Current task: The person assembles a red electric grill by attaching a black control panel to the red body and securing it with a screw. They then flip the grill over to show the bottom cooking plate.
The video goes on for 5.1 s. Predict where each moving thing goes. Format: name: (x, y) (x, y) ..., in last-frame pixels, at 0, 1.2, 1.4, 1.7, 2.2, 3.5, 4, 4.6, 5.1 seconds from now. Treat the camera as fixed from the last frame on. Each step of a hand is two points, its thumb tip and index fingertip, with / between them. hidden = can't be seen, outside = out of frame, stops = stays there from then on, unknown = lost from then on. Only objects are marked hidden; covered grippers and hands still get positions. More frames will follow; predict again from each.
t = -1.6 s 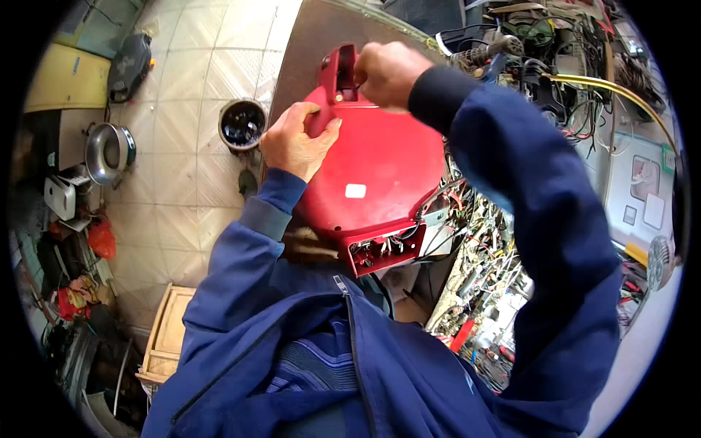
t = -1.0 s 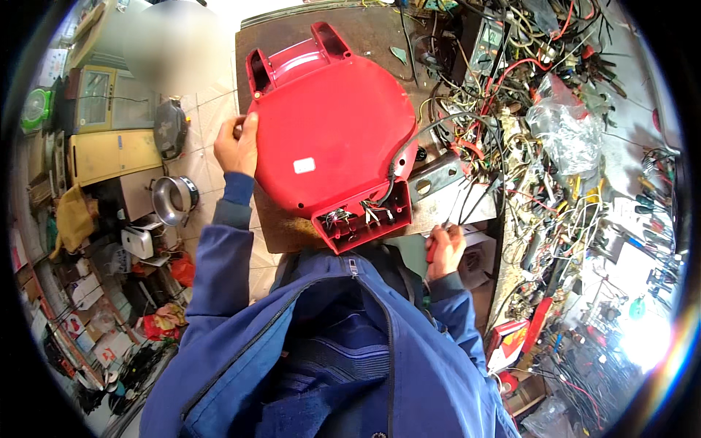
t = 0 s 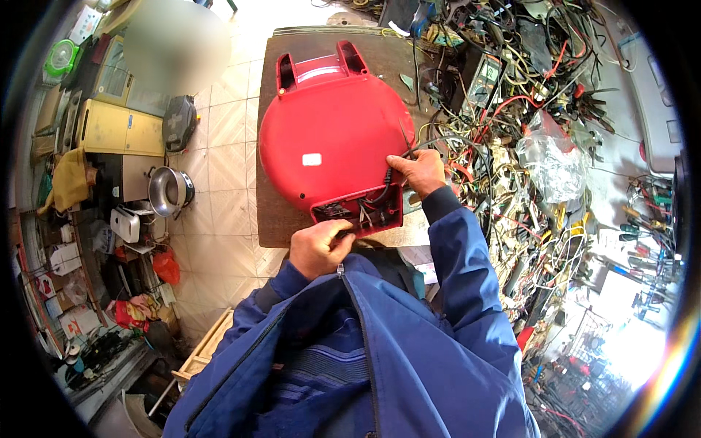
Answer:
red-handled screwdriver: (410, 153) (436, 173) (426, 163) (410, 166) (416, 187) (387, 205) (384, 216) (404, 175) (382, 206)
black power cord: (414, 150) (419, 186) (415, 175) (403, 166) (410, 181) (401, 153) (402, 166) (407, 143) (397, 155)
left hand: (351, 237)/(349, 226) (387, 239)/(383, 214) (368, 234)/(360, 207) (367, 224)/(357, 204) (359, 213)/(357, 206) (344, 224)/(351, 208) (348, 229)/(352, 210) (352, 218)/(355, 201) (366, 216)/(366, 205)
right hand: (389, 157)/(399, 166) (418, 181)/(422, 190) (411, 176)/(416, 183) (391, 176)/(400, 186) (394, 191)/(392, 195) (369, 203)/(367, 212) (362, 213)/(363, 224) (388, 179)/(395, 188) (373, 214)/(383, 214)

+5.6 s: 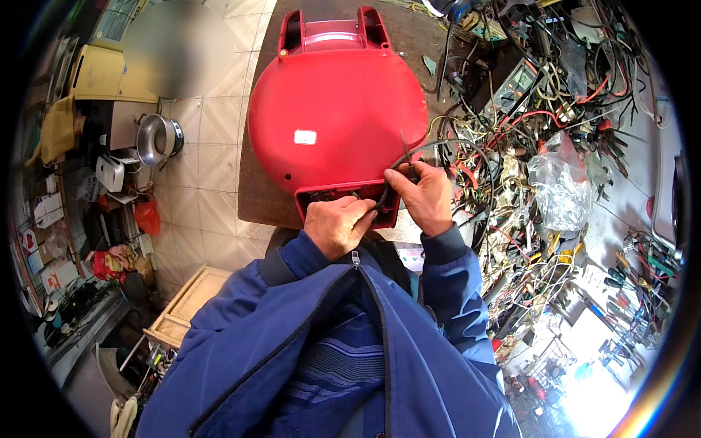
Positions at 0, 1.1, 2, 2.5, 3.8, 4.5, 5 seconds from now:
red-handled screwdriver: (412, 171) (411, 163) (410, 164) (419, 167) (376, 254) (379, 250) (376, 206)
left hand: (374, 215)/(372, 206) (364, 206)/(361, 199) (306, 189)/(303, 206) (301, 183)/(298, 200) (303, 185)/(294, 174) (313, 187)/(301, 175) (304, 186)/(302, 171)
right hand: (391, 172)/(396, 177) (388, 181)/(391, 176) (392, 182)/(400, 183) (394, 177)/(402, 181) (365, 257)/(368, 257) (370, 253)/(372, 253) (359, 212)/(377, 207)

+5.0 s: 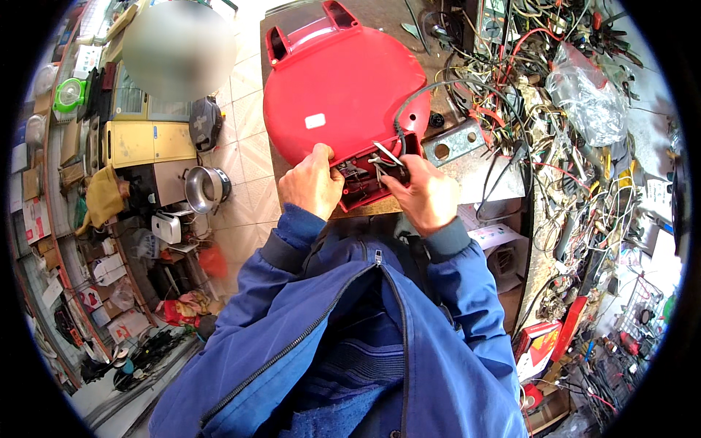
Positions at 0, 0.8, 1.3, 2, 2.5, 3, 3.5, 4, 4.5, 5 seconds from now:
red-handled screwdriver: (402, 165) (387, 151) (454, 229) (455, 203) (497, 144) (489, 132) (488, 166) (481, 184) (485, 168) (550, 206)
left hand: (332, 170)/(325, 156) (333, 173)/(326, 156) (297, 200)/(303, 192) (308, 198)/(314, 197) (306, 185)/(314, 191) (308, 205)/(311, 197) (328, 171)/(324, 170) (379, 161)/(376, 158) (360, 149)/(359, 150) (346, 143)/(345, 145)
right hand: (388, 177)/(403, 166) (385, 157)/(394, 156) (438, 226)/(435, 235) (446, 209)/(451, 198) (494, 151)/(498, 138) (490, 144)/(493, 127) (478, 168)/(482, 162) (473, 184)/(476, 184) (478, 165)/(480, 173) (544, 196)/(541, 198)

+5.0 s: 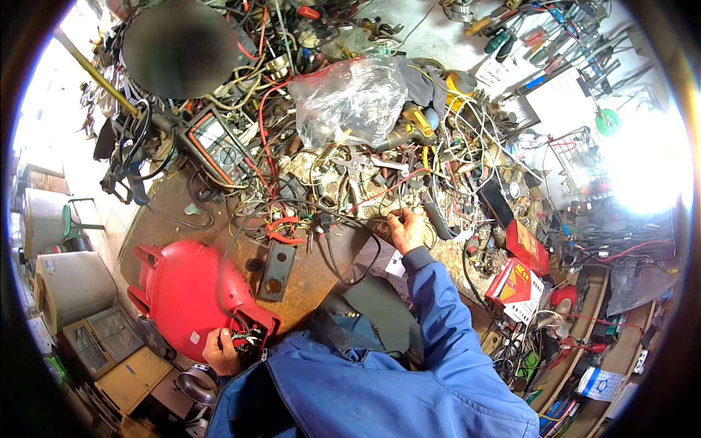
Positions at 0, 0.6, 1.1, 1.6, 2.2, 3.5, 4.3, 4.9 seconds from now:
red-handled screwdriver: (401, 215) (389, 125) (474, 101) (429, 143) (354, 210) (270, 288) (284, 292) (287, 298)
black control panel cover: hidden hidden (351, 108) (353, 107) (270, 224) (245, 344) stops
clear plastic bag: (350, 103) (343, 100) (434, 37) (398, 88) stops
left hand: (222, 331)/(224, 330) (223, 328)/(224, 327) (228, 329)/(229, 329) (220, 351)/(220, 350) (231, 362)/(230, 358) (269, 366)/(228, 347) (270, 367)/(227, 351) (271, 372)/(227, 356)
right hand: (388, 215)/(388, 217) (378, 110)/(383, 115) (488, 63)/(486, 70) (370, 122)/(369, 113) (325, 189)/(329, 185) (260, 305)/(267, 300) (271, 302)/(270, 299) (274, 306)/(274, 304)

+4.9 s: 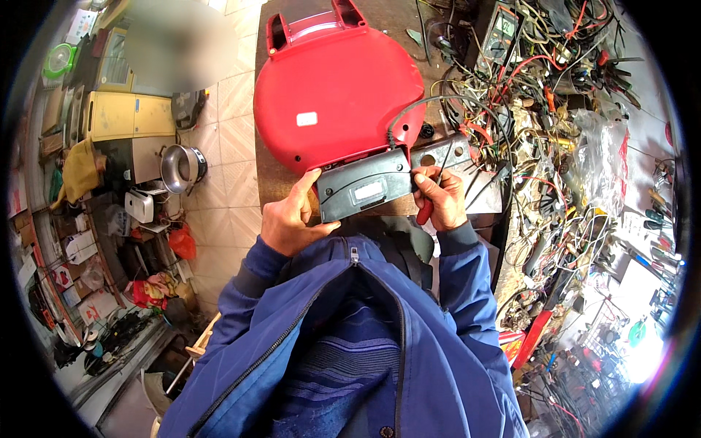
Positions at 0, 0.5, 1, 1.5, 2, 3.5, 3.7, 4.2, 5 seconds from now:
red-handled screwdriver: (436, 184) (432, 217) (415, 200) (417, 215) (389, 228) (412, 187) (411, 189) (409, 195) (415, 205)
black control panel cover: (366, 185) (365, 212) (376, 231) (388, 179) (365, 181) stops
left hand: (331, 226)/(314, 169) (326, 248)/(316, 191) (330, 248)/(354, 186) (323, 195)/(317, 172) (345, 220)/(326, 163) (347, 214)/(326, 157) (350, 216)/(328, 160) stops
right hand: (418, 177)/(415, 175) (410, 214)/(410, 208) (391, 220)/(390, 205) (406, 189)/(405, 190) (382, 197)/(376, 197) (392, 181)/(407, 203) (391, 181)/(411, 203) (389, 211)/(411, 160) (398, 209)/(407, 156)

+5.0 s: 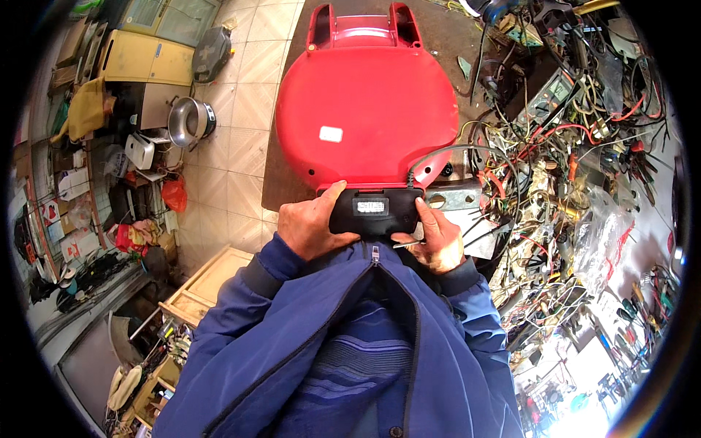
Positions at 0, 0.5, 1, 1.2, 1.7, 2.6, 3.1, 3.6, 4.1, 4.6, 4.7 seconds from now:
red-handled screwdriver: (414, 243) (412, 238) (414, 230) (410, 233) (407, 236) (400, 236) (395, 239) (402, 226) (455, 245) (423, 240) (428, 239)
black control panel cover: (373, 211) (371, 208) (370, 210) (370, 210) (370, 210) (371, 210) (372, 211) (367, 206) (367, 199) stops
left hand: (351, 235)/(341, 181) (350, 236)/(340, 179) (351, 237)/(339, 180) (350, 237)/(338, 183) (350, 237)/(339, 179) (351, 237)/(341, 181) (353, 239)/(362, 202) (354, 237)/(344, 174) (351, 222)/(321, 168) (296, 204)/(300, 202) (299, 208)/(303, 202)
right hand: (397, 239)/(421, 196) (397, 241)/(413, 197) (400, 241)/(409, 193) (398, 238)/(406, 195) (400, 243)/(406, 201) (403, 236)/(399, 198) (406, 234)/(390, 203) (395, 235)/(386, 193) (434, 237)/(436, 233) (419, 243)/(421, 235) (422, 241)/(423, 235)

